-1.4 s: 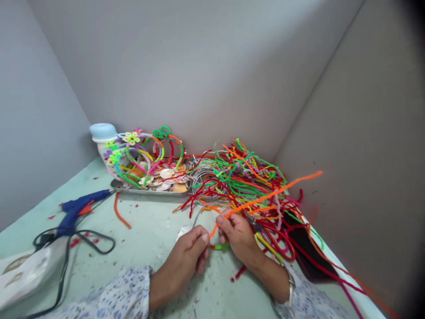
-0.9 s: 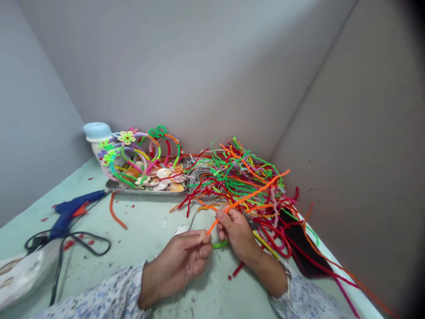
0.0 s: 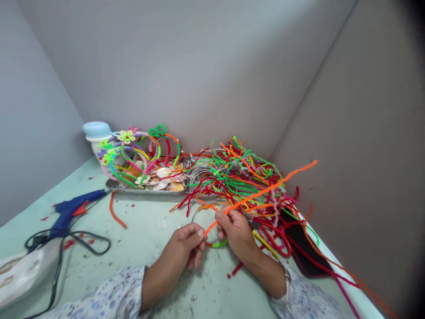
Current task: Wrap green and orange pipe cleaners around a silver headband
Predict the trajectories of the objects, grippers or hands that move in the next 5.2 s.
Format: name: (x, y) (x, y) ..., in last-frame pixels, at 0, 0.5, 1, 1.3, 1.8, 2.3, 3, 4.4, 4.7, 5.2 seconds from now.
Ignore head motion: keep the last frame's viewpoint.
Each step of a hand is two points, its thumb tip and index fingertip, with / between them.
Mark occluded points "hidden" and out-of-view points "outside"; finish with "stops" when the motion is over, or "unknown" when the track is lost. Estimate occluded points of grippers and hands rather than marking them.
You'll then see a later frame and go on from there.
long orange pipe cleaner: (258, 194) (247, 195) (248, 196) (249, 195) (244, 194) (247, 193) (241, 194) (229, 207) (229, 205) (230, 202)
left hand: (207, 231)/(204, 244) (208, 230)/(208, 241) (207, 238)/(206, 242) (208, 237)/(204, 248) (211, 241)/(207, 245) (217, 241)/(212, 249) (210, 233)/(210, 245) (208, 226)/(204, 238) (207, 225)/(208, 239) (216, 241)/(217, 242)
right hand: (217, 211)/(219, 224) (217, 208)/(221, 222) (215, 210)/(221, 224) (217, 211)/(220, 223) (218, 209)/(219, 220) (215, 212)/(220, 225) (216, 212)/(219, 226) (218, 211)/(214, 213) (220, 208)/(217, 213) (219, 212)/(214, 217)

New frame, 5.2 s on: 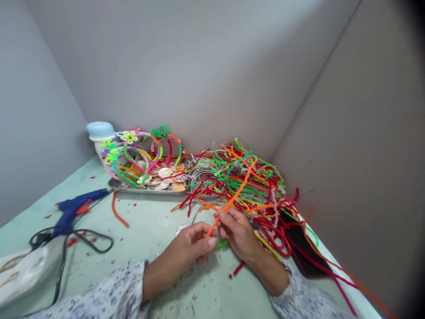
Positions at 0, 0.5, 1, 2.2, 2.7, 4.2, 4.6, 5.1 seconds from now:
long orange pipe cleaner: (231, 202) (232, 203) (231, 205) (235, 202) (232, 204) (219, 215) (219, 218) (220, 219)
left hand: (218, 240)/(218, 242) (211, 228)/(206, 239) (212, 226)/(211, 238) (210, 229)/(213, 231) (212, 229)/(214, 240) (214, 239)/(214, 236) (214, 241)/(212, 238) (213, 238)/(217, 233)
right hand: (220, 212)/(215, 217) (214, 218)/(209, 223) (217, 215)/(211, 218) (222, 209)/(217, 212) (226, 204)/(221, 208) (212, 222)/(209, 224) (223, 208)/(218, 214) (225, 207)/(220, 213)

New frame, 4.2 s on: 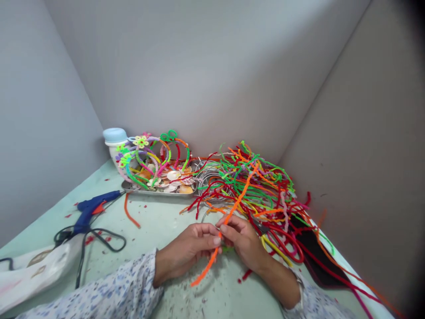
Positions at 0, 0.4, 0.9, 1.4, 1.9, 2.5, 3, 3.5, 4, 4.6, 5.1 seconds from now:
long orange pipe cleaner: (228, 218) (228, 221) (229, 222) (228, 221) (227, 224) (229, 226) (227, 225) (228, 225) (229, 227) (236, 222) (236, 219)
right hand: (222, 225)/(219, 227) (232, 211)/(227, 217) (234, 210)/(229, 216) (233, 211)/(227, 216) (226, 217)/(225, 219) (226, 215)/(233, 242) (226, 216)/(229, 237) (228, 216)/(226, 234) (228, 219)/(230, 237) (229, 217)/(233, 234) (232, 214)/(231, 228)

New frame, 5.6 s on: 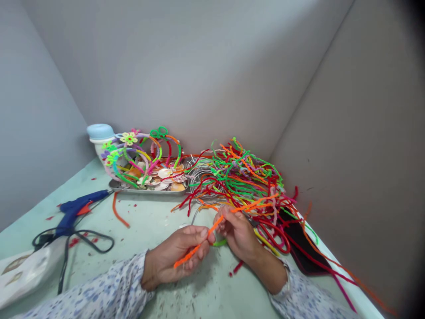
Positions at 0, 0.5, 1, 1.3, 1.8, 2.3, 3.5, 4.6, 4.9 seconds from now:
long orange pipe cleaner: (220, 220) (219, 226) (215, 224) (214, 230) (211, 240) (208, 245) (203, 241) (191, 252) (191, 255)
left hand: (210, 234)/(213, 240) (210, 230)/(216, 239) (211, 230)/(210, 240) (212, 234)/(213, 243) (214, 234)/(212, 239) (215, 239)/(211, 249) (214, 234)/(214, 244) (210, 229)/(212, 238) (211, 232)/(214, 241)
right hand: (224, 206)/(222, 223) (215, 222)/(217, 236) (223, 204)/(222, 221) (227, 203)/(224, 220) (218, 212)/(221, 231) (223, 210)/(225, 228) (223, 210)/(223, 227) (223, 205)/(222, 216) (223, 206)/(222, 217)

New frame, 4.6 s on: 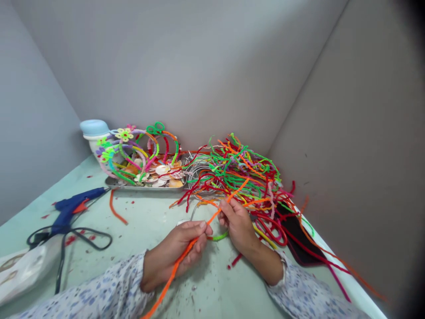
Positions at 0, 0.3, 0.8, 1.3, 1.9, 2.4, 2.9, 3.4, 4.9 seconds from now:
long orange pipe cleaner: (190, 247) (190, 250) (185, 257) (185, 257) (183, 262) (192, 269) (183, 267) stops
left hand: (209, 223)/(211, 233) (210, 227)/(213, 235) (209, 224)/(207, 231) (211, 226)/(208, 232) (212, 229)/(213, 237) (212, 230)/(221, 241) (210, 226)/(214, 232) (209, 226)/(213, 233) (210, 224)/(211, 230)

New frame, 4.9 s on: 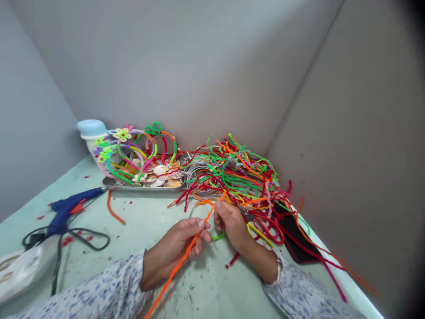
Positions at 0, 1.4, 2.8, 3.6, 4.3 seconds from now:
long orange pipe cleaner: (179, 264) (193, 251) (194, 248) (196, 247) (202, 239)
left hand: (208, 223)/(209, 228) (210, 225)/(212, 234) (212, 224)/(214, 234) (210, 227)/(212, 237) (210, 229)/(213, 240)
right hand: (218, 201)/(219, 219) (221, 200)/(222, 216) (218, 200)/(219, 218) (226, 188)/(225, 195) (231, 185)/(230, 193)

